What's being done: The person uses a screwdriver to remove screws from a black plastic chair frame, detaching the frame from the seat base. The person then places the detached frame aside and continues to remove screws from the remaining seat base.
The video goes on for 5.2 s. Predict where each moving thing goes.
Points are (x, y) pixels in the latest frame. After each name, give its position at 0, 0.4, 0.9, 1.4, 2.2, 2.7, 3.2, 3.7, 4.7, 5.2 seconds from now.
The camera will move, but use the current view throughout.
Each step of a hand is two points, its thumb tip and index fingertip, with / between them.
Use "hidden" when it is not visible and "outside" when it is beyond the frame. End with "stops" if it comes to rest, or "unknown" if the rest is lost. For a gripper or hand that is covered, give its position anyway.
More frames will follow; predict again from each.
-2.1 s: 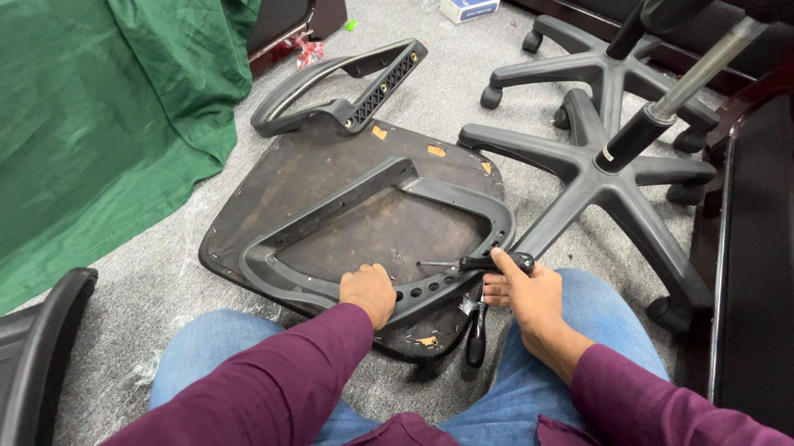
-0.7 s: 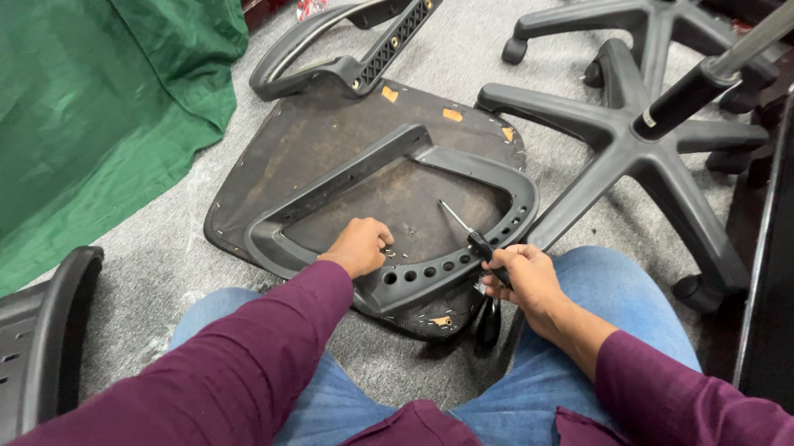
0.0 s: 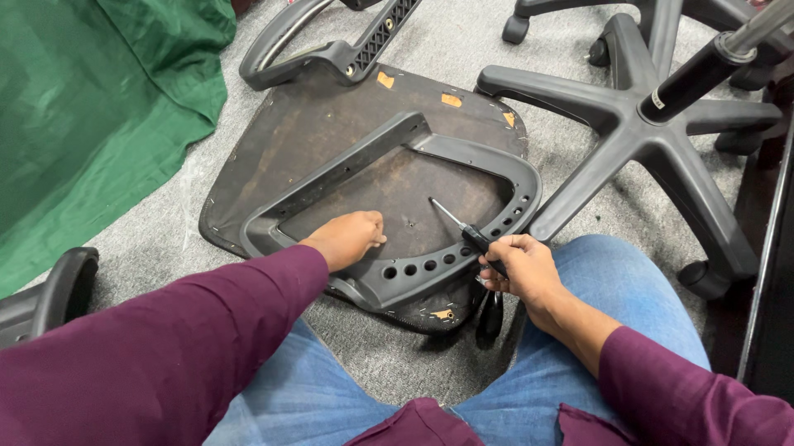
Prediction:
black-handled screwdriver: (474, 237) (471, 236) (473, 237) (471, 237) (474, 239) (485, 224) (478, 215) (468, 224) (426, 253) (428, 251)
black plastic armrest frame: (392, 211) (392, 211) (392, 211) (392, 211) (401, 219) (384, 211) (214, 182) (154, 222) (151, 332) (151, 332)
black plastic armrest frame: (330, 32) (330, 32) (330, 32) (330, 32) (330, 32) (330, 32) (330, 32) (330, 32) (330, 32) (353, 38)
left hand: (380, 245)/(376, 245) (365, 241)/(373, 240) (361, 230)/(357, 227) (362, 219)/(366, 211) (332, 257)/(330, 258) (331, 256)/(333, 254) (224, 241)/(241, 236) (176, 249)/(206, 255) outside/(191, 12) unknown
right hand: (491, 252)/(494, 249) (490, 253)/(495, 247) (489, 254)/(495, 248) (487, 254)/(493, 248) (480, 260)/(517, 244) (489, 243)/(510, 231) (482, 241)/(488, 229) (476, 246)/(480, 236) (436, 283)/(435, 274) (436, 283)/(436, 274)

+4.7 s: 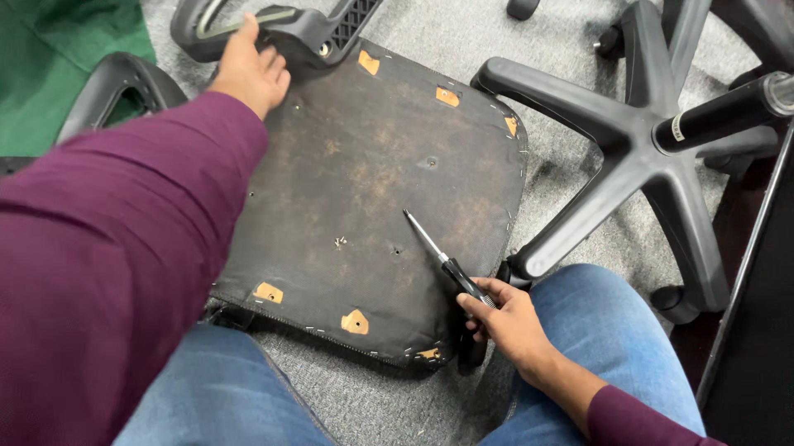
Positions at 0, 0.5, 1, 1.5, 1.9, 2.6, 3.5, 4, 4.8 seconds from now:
black-handled screwdriver: (453, 269) (456, 267) (501, 269) (623, 251) (591, 239) (571, 249) (487, 288) (460, 248) (418, 231)
black plastic armrest frame: (283, 19) (348, 38) (450, 69) (490, 219) (461, 215) (469, 217) (433, 213) (438, 216) (439, 219)
right hand: (461, 298)/(460, 290) (461, 298)/(460, 290) (504, 294)/(501, 294) (604, 264)/(600, 272) (569, 258)/(566, 265) (561, 266)/(554, 274) (493, 314)/(492, 308) (466, 238)/(485, 235) (401, 198)/(442, 187)

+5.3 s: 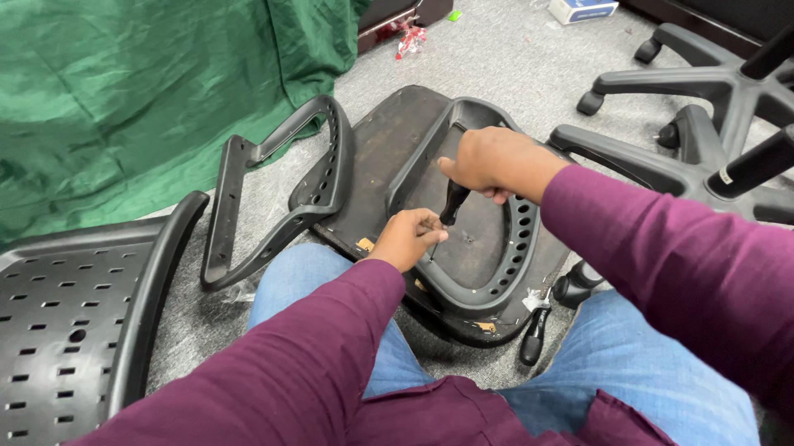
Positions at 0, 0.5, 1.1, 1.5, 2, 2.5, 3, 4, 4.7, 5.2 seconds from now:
black-handled screwdriver: (452, 206) (444, 203) (443, 201) (445, 204) (439, 203) (437, 201) (436, 204) (433, 199) stops
left hand: (444, 236)/(439, 232) (446, 233)/(443, 223) (452, 225)/(455, 205) (450, 226)/(445, 207) (449, 224)/(442, 208) (445, 225)/(441, 210) (442, 223)/(431, 209) (444, 223)/(433, 209) (440, 223)/(445, 198) (443, 220)/(442, 199)
right hand: (439, 163)/(485, 190) (455, 205)/(446, 183) (462, 190)/(438, 190) (445, 194)/(459, 189) (437, 196)/(451, 186) (434, 190)/(453, 182) (428, 196)/(461, 189) (441, 201)/(441, 185) (444, 196)/(420, 187) (431, 201)/(424, 187)

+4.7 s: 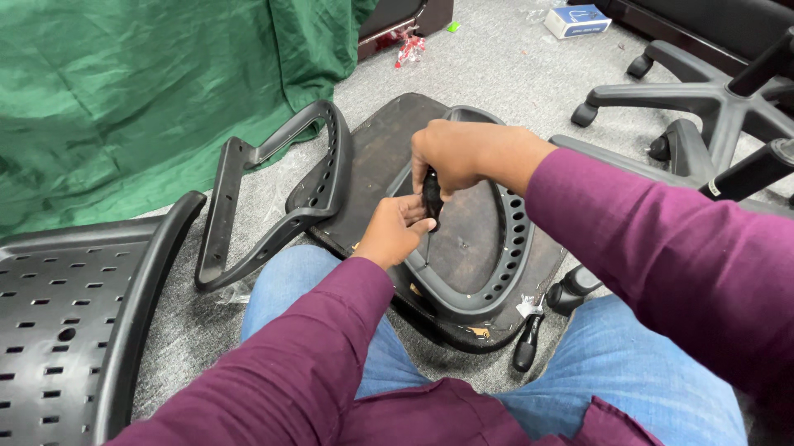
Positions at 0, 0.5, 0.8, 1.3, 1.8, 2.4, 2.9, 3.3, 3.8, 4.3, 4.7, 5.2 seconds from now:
black-handled screwdriver: (432, 202) (426, 200) (432, 202) (432, 203) (427, 205) (437, 204) (470, 226) (514, 271) stops
left hand: (437, 225)/(443, 201) (441, 223)/(440, 201) (440, 225)/(432, 204) (439, 228)/(428, 211) (442, 230)/(431, 213) (445, 229)/(438, 204) (420, 266)/(416, 251) (421, 263)/(422, 261) (426, 270)/(420, 263) (421, 275)/(418, 273) (424, 262)/(421, 260) (422, 257)/(423, 255)
right hand: (443, 198)/(418, 189) (429, 203)/(422, 189) (424, 188)/(455, 185) (423, 186)/(461, 188) (428, 201)/(459, 195) (443, 195)/(433, 180) (486, 227)/(480, 204) (537, 274)/(538, 266) (542, 276)/(540, 273) stops

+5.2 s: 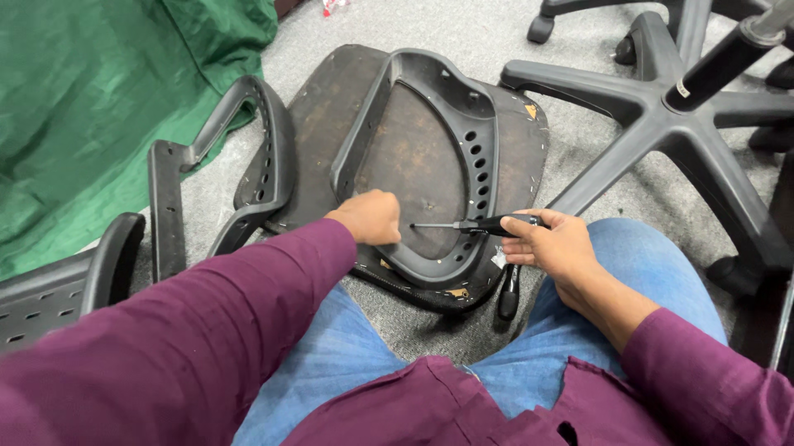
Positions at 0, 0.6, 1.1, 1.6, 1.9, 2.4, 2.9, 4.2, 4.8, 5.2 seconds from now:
black-handled screwdriver: (481, 224) (480, 226) (480, 226) (495, 206) (495, 205) (493, 202) (495, 200) (513, 194) (480, 216) (463, 219)
black plastic armrest frame: (417, 167) (417, 167) (417, 167) (414, 162) (415, 160) (417, 177) (415, 173) (438, 193) (433, 209) (429, 211)
left hand: (386, 231)/(387, 228) (376, 211)/(380, 208) (346, 202)/(344, 199) (348, 187)/(330, 185) (342, 175)/(326, 165) (331, 170)/(324, 157) (363, 192)/(364, 179) (431, 292)/(410, 267) (420, 262)/(427, 251) (421, 262)/(427, 251)
right hand: (508, 222)/(507, 221) (509, 222)/(508, 223) (508, 220)/(509, 225) (523, 204)/(524, 209) (524, 200)/(527, 207) (524, 197)/(524, 203) (525, 196)/(527, 200) (564, 176)/(555, 181) (492, 195)/(507, 185) (458, 192)/(501, 206)

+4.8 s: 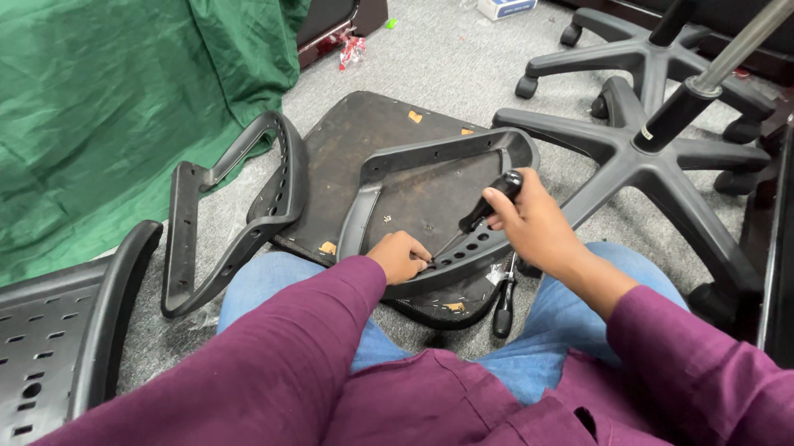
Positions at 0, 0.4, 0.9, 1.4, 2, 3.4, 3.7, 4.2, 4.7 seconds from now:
black-handled screwdriver: (478, 214) (463, 214) (457, 213) (453, 211) (454, 207) (454, 208) (449, 207) (450, 204) (447, 199)
left hand: (423, 265)/(429, 256) (424, 265)/(429, 256) (425, 265)/(431, 255) (437, 253)/(440, 247) (442, 249)/(440, 244) (455, 223)/(456, 204) (451, 216)/(454, 198) (450, 215)/(457, 196) (451, 226)/(446, 208)
right hand: (488, 195)/(500, 190) (460, 190)/(496, 204) (460, 220)/(458, 202) (471, 211)/(458, 201) (472, 199)/(454, 190) (455, 183)/(479, 185) (452, 198)/(448, 192) (456, 200)/(450, 180) (452, 208)/(467, 193)

